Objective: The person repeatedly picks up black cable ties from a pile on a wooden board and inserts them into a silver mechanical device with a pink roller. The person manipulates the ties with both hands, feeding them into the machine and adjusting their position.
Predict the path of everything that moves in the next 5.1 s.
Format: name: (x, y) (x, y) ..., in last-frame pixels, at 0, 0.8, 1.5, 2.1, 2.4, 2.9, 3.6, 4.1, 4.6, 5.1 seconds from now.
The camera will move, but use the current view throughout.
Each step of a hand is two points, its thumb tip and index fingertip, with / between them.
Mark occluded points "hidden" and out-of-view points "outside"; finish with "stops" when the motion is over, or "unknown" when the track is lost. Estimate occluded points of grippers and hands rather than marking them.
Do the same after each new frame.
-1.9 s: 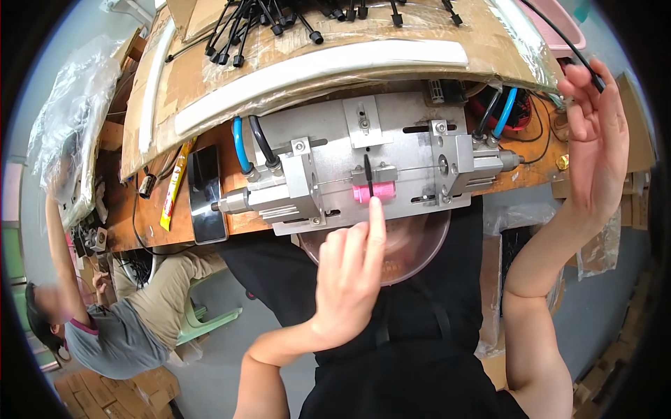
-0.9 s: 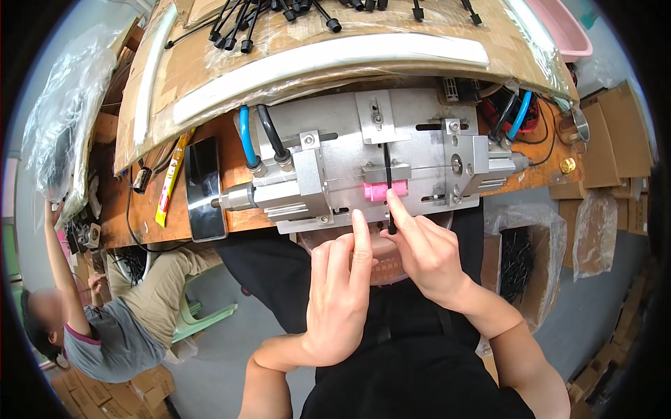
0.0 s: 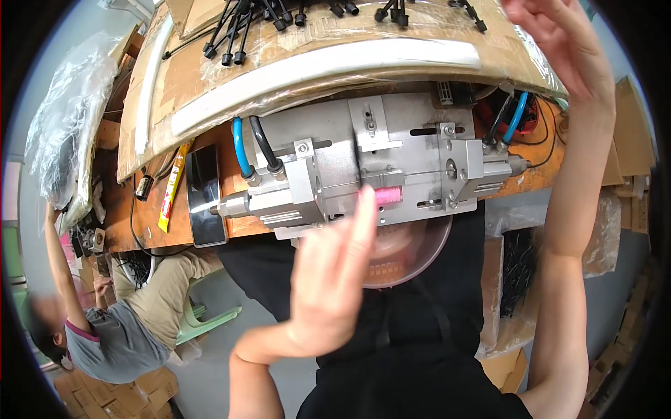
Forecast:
black cable tie: (360, 170) (383, 191) hidden hidden hidden hidden hidden hidden hidden hidden
black cable tie: hidden (418, 194) (384, 217) hidden hidden hidden hidden hidden hidden hidden
black cable tie: hidden (430, 135) (410, 137) (531, 90) (534, 96) (425, 192) (385, 208) hidden hidden hidden
black cable tie: hidden hidden hidden (284, 74) (381, 176) (382, 193) hidden hidden hidden hidden
black cable tie: hidden hidden hidden hidden hidden hidden hidden (552, 47) (377, 214) (432, 203)
black cable tie: hidden hidden hidden hidden hidden hidden hidden hidden (239, 63) (361, 182)
left hand: (357, 247)/(364, 196) (359, 255)/(359, 197) (268, 42)/(268, 16) (276, 142)/(280, 110) (378, 240)/(383, 192) (296, 161)/(299, 111) (320, 247)/(329, 208) (370, 247)/(386, 192) (240, 76)/(241, 64) (362, 259)/(360, 211)
right hand: outside (409, 243)/(418, 200) (440, 140)/(435, 125) (503, 96)/(493, 81) (544, 129)/(530, 90) (424, 239)/(423, 199) (494, 35)/(502, 19) (542, 111)/(545, 77) (384, 240)/(377, 200) (411, 250)/(420, 208)

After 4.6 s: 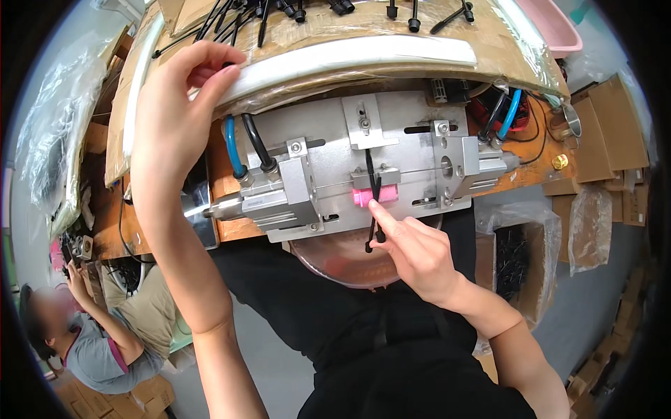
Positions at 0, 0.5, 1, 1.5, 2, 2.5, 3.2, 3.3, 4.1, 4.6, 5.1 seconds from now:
black cable tie: (374, 213) (431, 200) (446, 194) (374, 202) (384, 192) (381, 191) hidden hidden hidden hidden hidden
black cable tie: (232, 58) (358, 180) (382, 175) (379, 177) (379, 177) hidden hidden hidden hidden hidden hidden
black cable tie: hidden hidden hidden (229, 36) (226, 47) (292, 98) (372, 174) (379, 192) hidden hidden hidden
black cable tie: hidden hidden hidden hidden hidden hidden hidden hidden hidden (299, 45) (370, 175)
black cable tie: hidden hidden hidden hidden hidden hidden hidden hidden outside outside (544, 35)
left hand: (233, 70)/(235, 58) (360, 259)/(358, 210) (376, 244)/(378, 189) (211, 61)/(216, 53) (191, 90)/(200, 83) (342, 253)/(339, 186) (374, 247)/(385, 187) (339, 211)/(364, 151) (256, 29)/(258, 3) (316, 41)/(294, 35) (364, 246)/(375, 195)
right hand: (381, 239)/(374, 198) (409, 249)/(420, 206) (423, 245)/(430, 210) (380, 237)/(380, 192) (390, 237)/(385, 197) (390, 247)/(395, 191) (451, 212)/(459, 173) (502, 138)/(500, 112) outside outside (604, 83)/(573, 48)

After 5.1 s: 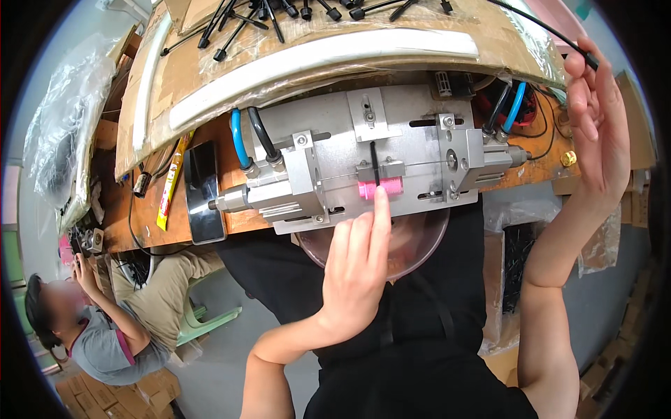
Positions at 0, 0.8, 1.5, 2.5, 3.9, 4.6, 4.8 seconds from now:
black cable tie: (545, 28) (388, 189) hidden hidden hidden hidden hidden
black cable tie: hidden hidden (395, 10) (380, 186) hidden hidden hidden
black cable tie: hidden hidden hidden (315, 56) (386, 186) hidden hidden
black cable tie: hidden hidden hidden hidden hidden (384, 164) (387, 187)
black cable tie: hidden hidden hidden hidden (453, 16) (549, 27) (439, 175)
left hand: (370, 241)/(380, 189) (351, 20)/(341, 1) (376, 246)/(391, 191) (328, 179)/(336, 108) (176, 11)/outside (378, 237)/(391, 180) (373, 248)/(382, 187)
right hand: (606, 75)/(574, 41) (397, 235)/(389, 195) outside (419, 65)/(405, 39) (475, 17)/outside (567, 81)/(553, 48) (430, 234)/(435, 192)

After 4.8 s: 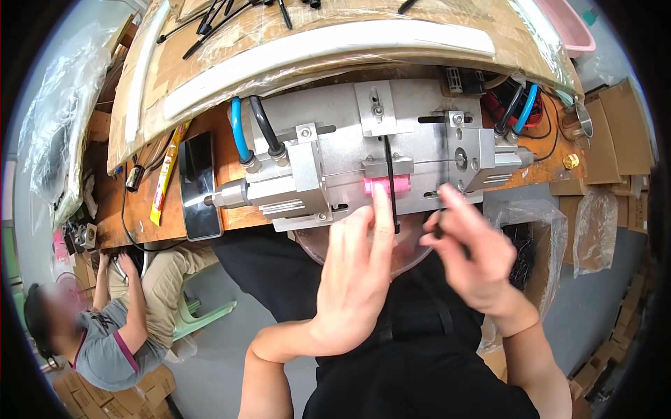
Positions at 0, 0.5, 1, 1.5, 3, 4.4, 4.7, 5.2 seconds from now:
black cable tie: (445, 173) (391, 179) hidden hidden hidden hidden hidden hidden
black cable tie: hidden hidden (270, 43) (374, 171) hidden hidden hidden hidden
black cable tie: hidden outside outside (516, 19) hidden hidden hidden hidden
black cable tie: hidden hidden hidden (373, 10) (373, 10) (357, 13) (493, 58) (387, 180)
left hand: (375, 246)/(387, 184) (336, 208)/(341, 138) (266, 41)/(251, 41) (380, 240)/(385, 196) (389, 248)/(396, 190) (379, 238)/(393, 187) (376, 234)/(390, 180) (326, 17)/(304, 20)
right hand: (434, 233)/(441, 191) (399, 235)/(391, 183) outside (511, 29)/(498, 23) outside (421, 6)/(411, 3) (503, 141)/(502, 103) (390, 227)/(388, 188)

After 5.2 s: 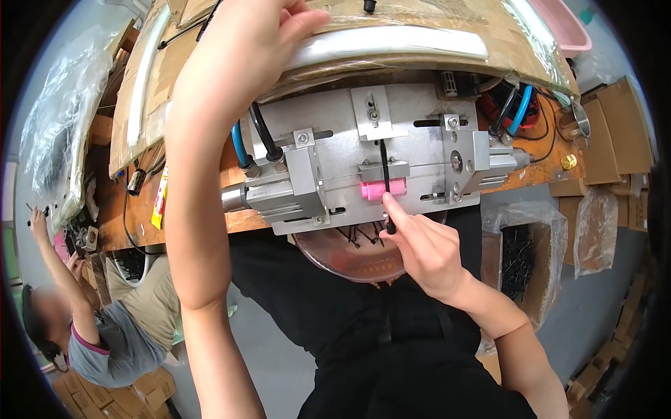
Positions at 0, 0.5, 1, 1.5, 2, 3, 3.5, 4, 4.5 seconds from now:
black cable tie: hidden (285, 34) (389, 187) (385, 168) (373, 193) hidden hidden hidden hidden
black cable tie: hidden hidden (582, 54) (545, 125) (387, 177) hidden hidden hidden hidden
black cable tie: hidden hidden hidden hidden hidden hidden hidden (385, 168) (390, 197)
black cable tie: hidden hidden hidden hidden hidden hidden hidden (546, 25) (441, 176)
left hand: (326, 23)/(304, 25) (321, 50)/(302, 39) (348, 224)/(361, 210) (383, 233)/(391, 186) (372, 268)/(374, 220) outside outside (392, 236)/(392, 186) (353, 158)/(390, 99)
right hand: (389, 230)/(387, 191) (400, 6)/(397, 2) (581, 108)/(566, 70) (506, 190)/(521, 168) (388, 233)/(388, 186) outside unknown

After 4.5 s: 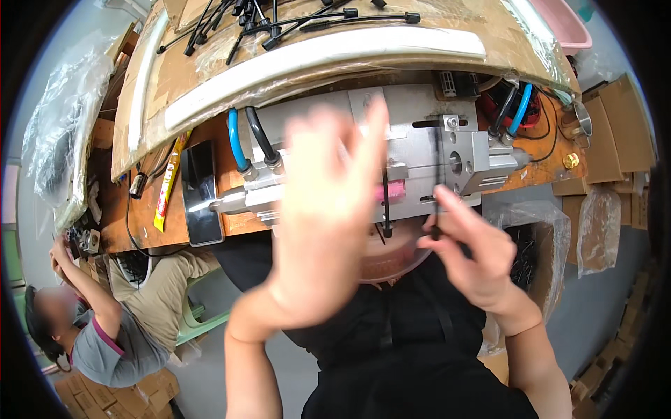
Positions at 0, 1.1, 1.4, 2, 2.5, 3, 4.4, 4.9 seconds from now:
black cable tie: (437, 178) (386, 185) hidden hidden hidden hidden hidden hidden
black cable tie: hidden (364, 182) (383, 168) hidden hidden hidden hidden hidden
black cable tie: hidden hidden (524, 3) (382, 191) (382, 197) hidden hidden hidden
black cable tie: hidden hidden hidden hidden (369, 167) (385, 167) hidden hidden
black cable tie: (362, 19) (362, 19) (362, 19) (362, 19) (344, 22) hidden hidden hidden
black cable tie: hidden hidden hidden hidden hidden hidden (381, 171) (389, 193)
left hand: (348, 163)/(383, 102) (361, 260)/(378, 216) (373, 241)/(386, 187) (274, 43)/(280, 40) (370, 249)/(373, 192) (387, 236)/(389, 185) (377, 244)/(383, 187) (332, 129)/(342, 69)
right hand: (426, 235)/(436, 191) outside (547, 13)/(526, 3) (385, 235)/(385, 196) (398, 16)/outside outside (442, 226)/(455, 180) (446, 66)/(444, 33)

